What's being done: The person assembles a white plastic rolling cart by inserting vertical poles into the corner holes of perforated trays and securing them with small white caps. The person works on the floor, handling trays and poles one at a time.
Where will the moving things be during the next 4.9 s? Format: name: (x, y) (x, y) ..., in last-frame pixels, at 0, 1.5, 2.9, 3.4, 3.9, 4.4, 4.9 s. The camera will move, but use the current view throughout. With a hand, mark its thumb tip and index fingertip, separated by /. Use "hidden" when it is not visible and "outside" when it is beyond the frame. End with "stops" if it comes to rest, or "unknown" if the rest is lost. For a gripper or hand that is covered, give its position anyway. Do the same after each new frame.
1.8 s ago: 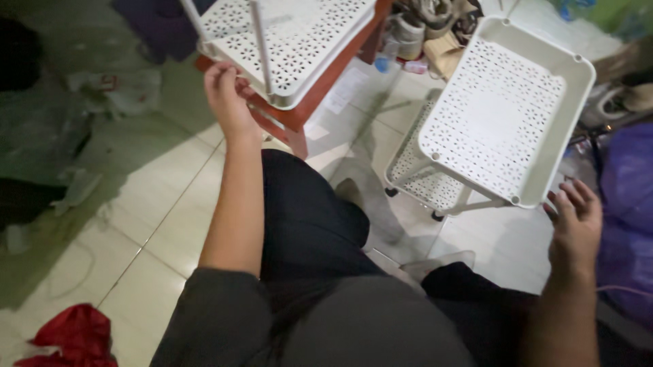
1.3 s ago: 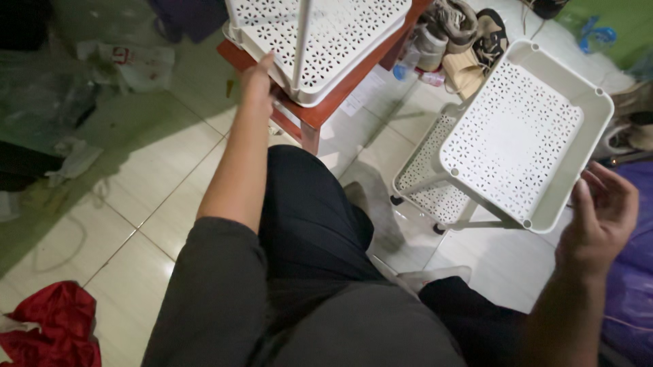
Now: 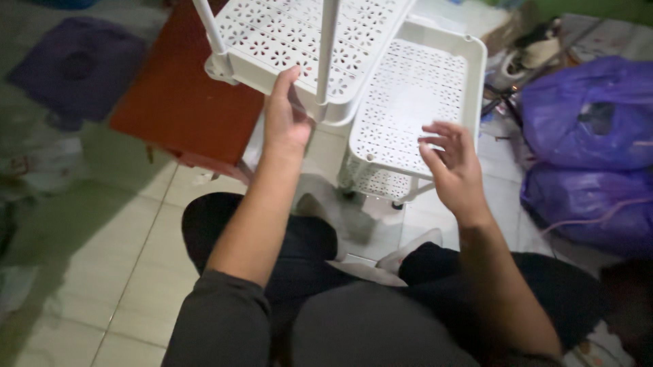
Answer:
white perforated tray with poles and handle: (306, 41) (441, 85) (433, 60) (419, 75) (425, 74) (494, 75) (494, 66)
left hand: (295, 73)/(292, 61) (417, 120)/(440, 99) (441, 91)/(415, 57) (413, 90)/(374, 62) (439, 82)/(395, 49) (410, 45)/(377, 16) (420, 58)/(392, 11)
right hand: (423, 149)/(434, 123) (525, 93)/(497, 70) (410, 83)/(447, 18) (501, 120)/(566, 100) (497, 126)/(497, 95) (572, 113)/(561, 96) (614, 67)/(602, 63)

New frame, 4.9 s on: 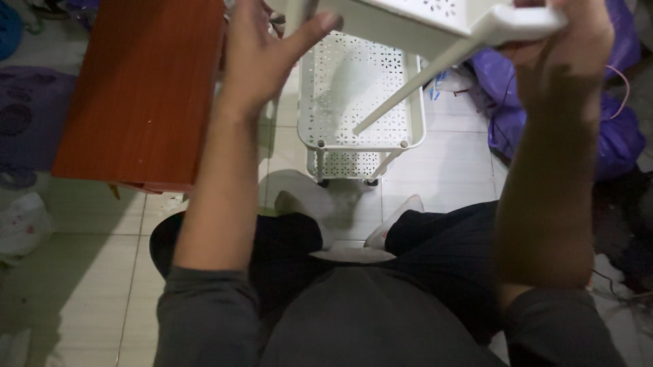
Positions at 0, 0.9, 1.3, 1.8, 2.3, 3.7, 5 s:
white perforated tray with poles and handle: (418, 18) (390, 13) (389, 16) (388, 18) (387, 21) (401, 49) (369, 41)
left hand: (329, 31)/outside (329, 37)/outside (328, 41)/outside (328, 40)/outside (328, 40)/outside (316, 104)/(301, 73) (320, 112)/(321, 102)
right hand: outside (466, 37)/outside (459, 43)/outside (459, 41)/outside (461, 42)/outside (441, 103)/(538, 27) (449, 52)/(461, 37)

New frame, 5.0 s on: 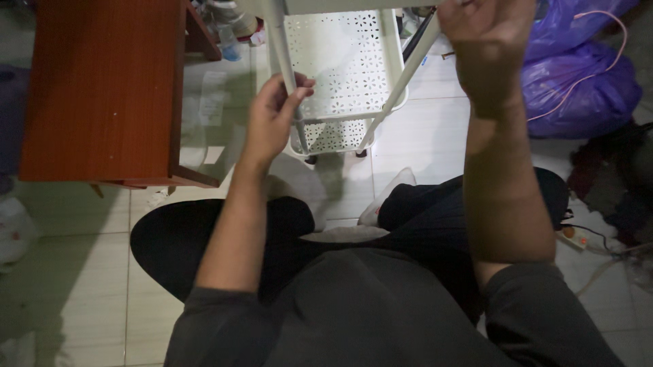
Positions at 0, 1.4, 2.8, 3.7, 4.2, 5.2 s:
white two-tier wheeled cart base: (342, 76) (342, 76) (335, 77) (308, 80) (290, 77) (316, 64)
white perforated tray with poles and handle: (352, 5) (361, 6) outside (357, 4) (343, 14) (332, 9)
left hand: (303, 89)/(305, 77) (308, 116)/(299, 100) (303, 116)/(298, 105) (266, 104)/(255, 110) (359, 148)/(356, 136) (254, 114)/(258, 114)
right hand: (441, 13)/outside (386, 107)/(389, 97) (383, 107)/(387, 99) (353, 131)/(355, 122) (383, 81)/(370, 68) (342, 108)/(334, 98)

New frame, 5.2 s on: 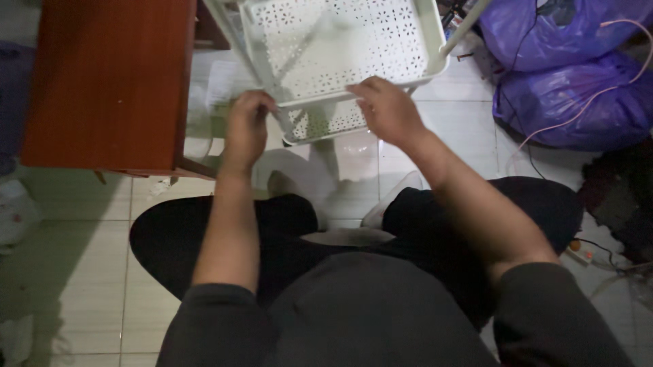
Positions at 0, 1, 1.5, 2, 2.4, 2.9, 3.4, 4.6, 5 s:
white two-tier wheeled cart base: (339, 59) (336, 76) (334, 81) (333, 80) (334, 79) (342, 59) (356, 81) (343, 81) (345, 78)
white perforated tray with poles and handle: (352, 0) (208, 39) (212, 54) (213, 54) (206, 45) (448, 54) (279, 28) (253, 37) (280, 18)
left hand: (266, 107)/(271, 106) (419, 105)/(421, 88) (407, 99)/(419, 91) (410, 97)/(419, 90) (409, 97)/(417, 92) (397, 104)/(409, 102) (305, 123)/(310, 120) (377, 103)/(382, 92) (378, 106)/(388, 93)
right hand: (356, 104)/(349, 93) (436, 68)/(440, 48) (440, 66)/(437, 60) (442, 64)/(436, 60) (437, 65)/(434, 59) (420, 90)/(425, 78) (358, 148)/(353, 118) (408, 64)/(405, 58) (407, 66)/(403, 58)

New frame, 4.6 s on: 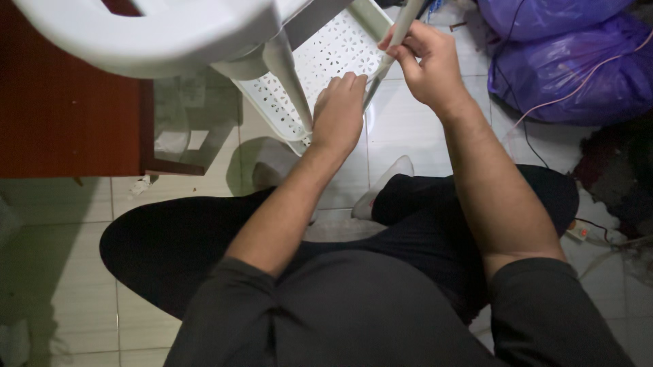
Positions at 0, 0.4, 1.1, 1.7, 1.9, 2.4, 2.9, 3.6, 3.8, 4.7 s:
white two-tier wheeled cart base: (318, 71) (320, 68) (311, 62) (318, 14) (305, 18) (300, 43) (311, 69) (332, 63) (334, 50) (334, 38)
white perforated tray with poles and handle: (204, 25) outside outside outside outside outside outside outside outside outside
left hand: (359, 95)/(364, 81) (360, 100)/(371, 83) (317, 127)/(305, 131) (274, 57)/(265, 65) (282, 81)/(276, 91) (262, 91)/(225, 71) (216, 79)/(223, 76) (208, 44)/(221, 47) (211, 45)/(219, 39) (223, 38)/(229, 23)
right hand: (393, 49)/(388, 43) (392, 50)/(386, 42) (385, 67)/(392, 48) (372, 63)/(383, 54) (360, 71)/(370, 64) (314, 137)/(303, 117) (453, 13)/(446, 0) outside outside (468, 9)/outside

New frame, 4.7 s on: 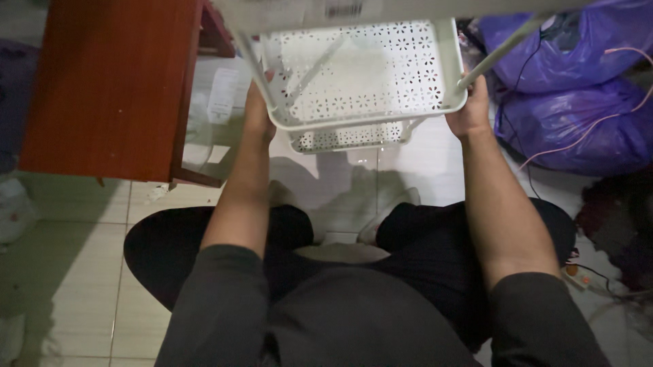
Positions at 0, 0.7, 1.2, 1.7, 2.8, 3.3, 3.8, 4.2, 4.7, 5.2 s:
white two-tier wheeled cart base: (359, 82) (362, 75) (367, 66) (360, 68) (362, 78) (360, 81) (360, 87) (352, 79) (327, 72) (333, 69)
white perforated tray with poles and handle: (367, 8) (533, 28) (502, 12) (494, 38) (400, 5) (360, 12) (349, 0) outside (388, 5) (370, 6)
left hand: (270, 73)/(274, 63) (264, 75)/(273, 68) (291, 112)/(282, 97) (287, 108)/(283, 100) (288, 103)/(271, 74) (283, 103)/(278, 83) (280, 109)/(259, 103) (300, 116)/(309, 123) (276, 75)/(259, 71) (331, 109)/(293, 76)
right hand: (471, 67)/(446, 58) (464, 116)/(468, 121) (287, 124)/(274, 109) (284, 116)/(273, 92) (360, 101)/(358, 81) (392, 116)/(391, 104) (499, 68)/(503, 64) (459, 90)/(446, 83) (400, 128)/(390, 132) (363, 156)/(356, 143)

